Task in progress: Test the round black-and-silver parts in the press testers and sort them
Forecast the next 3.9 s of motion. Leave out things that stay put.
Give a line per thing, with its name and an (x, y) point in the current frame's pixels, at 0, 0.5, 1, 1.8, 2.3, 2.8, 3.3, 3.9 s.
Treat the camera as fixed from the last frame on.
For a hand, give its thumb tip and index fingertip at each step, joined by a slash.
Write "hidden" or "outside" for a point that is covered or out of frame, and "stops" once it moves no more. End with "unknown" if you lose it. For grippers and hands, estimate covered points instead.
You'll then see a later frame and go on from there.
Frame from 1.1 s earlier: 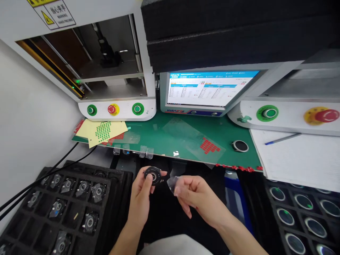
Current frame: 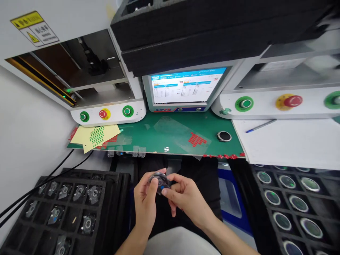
round black-and-silver watch case: (160, 183) (276, 196) (297, 200) (332, 208) stops
round black-and-silver watch case: (224, 136) (224, 136) (224, 136) (223, 133) (206, 146) (188, 183) (194, 202) (195, 201)
left hand: (158, 176)/(163, 174) (192, 173)/(190, 172) (192, 176)/(188, 175) (177, 180)/(178, 181) (197, 176)/(200, 179) (190, 183)/(192, 181) (193, 208)/(197, 196) (196, 206)/(199, 195)
right hand: (159, 186)/(162, 185) (255, 188)/(256, 197) (305, 183)/(318, 186) (218, 127)/(226, 118) (209, 146)/(220, 128) (216, 192)/(233, 173) (213, 201)/(237, 191) (211, 200)/(226, 190)

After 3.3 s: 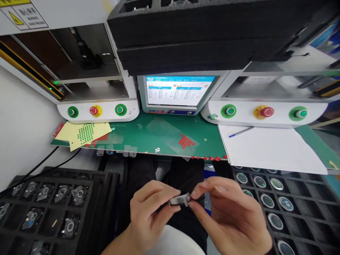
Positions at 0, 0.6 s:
right hand: (196, 198)/(216, 188) (194, 198)/(207, 187)

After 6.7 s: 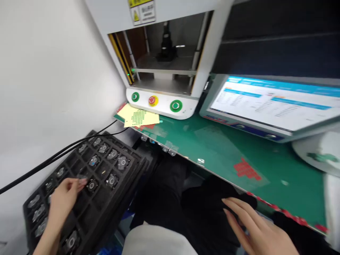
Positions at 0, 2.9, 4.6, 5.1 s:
left hand: (78, 177)/(80, 183) (138, 164)/(133, 168) (124, 163)/(129, 163) (123, 169)/(126, 161)

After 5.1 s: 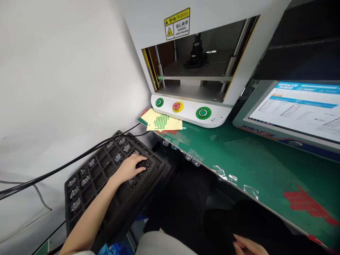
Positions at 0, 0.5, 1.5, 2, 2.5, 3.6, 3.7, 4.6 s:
round black-and-silver watch case: (143, 164) (151, 168) (264, 244) (241, 226) outside outside outside outside
small red sticker: hidden hidden hidden (270, 249) outside hidden hidden outside
left hand: (144, 167)/(148, 160) (155, 170)/(153, 170) (260, 249)/(286, 249) (239, 252)/(254, 212) outside outside outside outside

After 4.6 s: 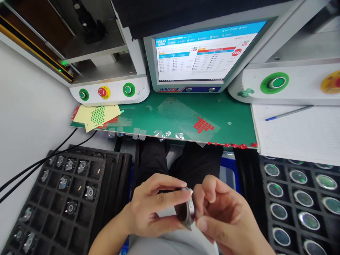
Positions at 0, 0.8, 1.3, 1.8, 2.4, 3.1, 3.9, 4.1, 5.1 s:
round black-and-silver watch case: (185, 210) (178, 202) (175, 188) (177, 192) (193, 201) (195, 198) (194, 201) (194, 195) (155, 122)
small red sticker: (195, 220) (182, 201) (175, 186) hidden hidden hidden hidden hidden hidden
small red sticker: hidden hidden (181, 173) (162, 171) (175, 177) (180, 175) (195, 166) (200, 167) hidden
left hand: (188, 233)/(190, 193) (180, 230)/(186, 185) (172, 185)/(185, 191) (182, 196)/(190, 196) (198, 209)/(205, 196) (201, 206)/(206, 198) (188, 178)/(197, 197) (192, 172)/(193, 184) (160, 166)/(160, 161)
right hand: (196, 223)/(209, 204) (186, 208)/(181, 178) (199, 180)/(201, 174) (187, 187)/(189, 178) (201, 188)/(204, 185) (201, 188)/(214, 190) (203, 207)/(216, 184) (211, 192)/(232, 177) unknown

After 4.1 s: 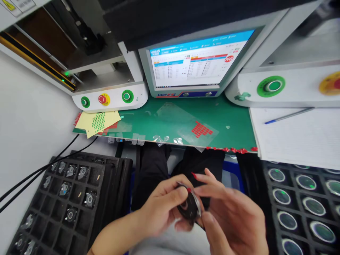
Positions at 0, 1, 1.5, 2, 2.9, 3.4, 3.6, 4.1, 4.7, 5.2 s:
round black-and-silver watch case: (189, 203) (153, 127) stops
round black-and-silver watch case: (71, 215) (71, 215) (71, 225) (90, 215) (175, 245) (171, 211) (172, 212) (171, 213) (164, 208) (161, 207)
small red sticker: (194, 175) hidden hidden hidden hidden (183, 226) (183, 223) hidden hidden (164, 211)
left hand: (185, 179)/(188, 191) (157, 172)/(158, 167) (69, 227)/(69, 221) (91, 214)/(83, 207) outside/(178, 222) (176, 234)/(172, 197) (177, 232)/(176, 201) (176, 233)/(176, 204) (166, 223)/(169, 204) (169, 237)/(164, 195)

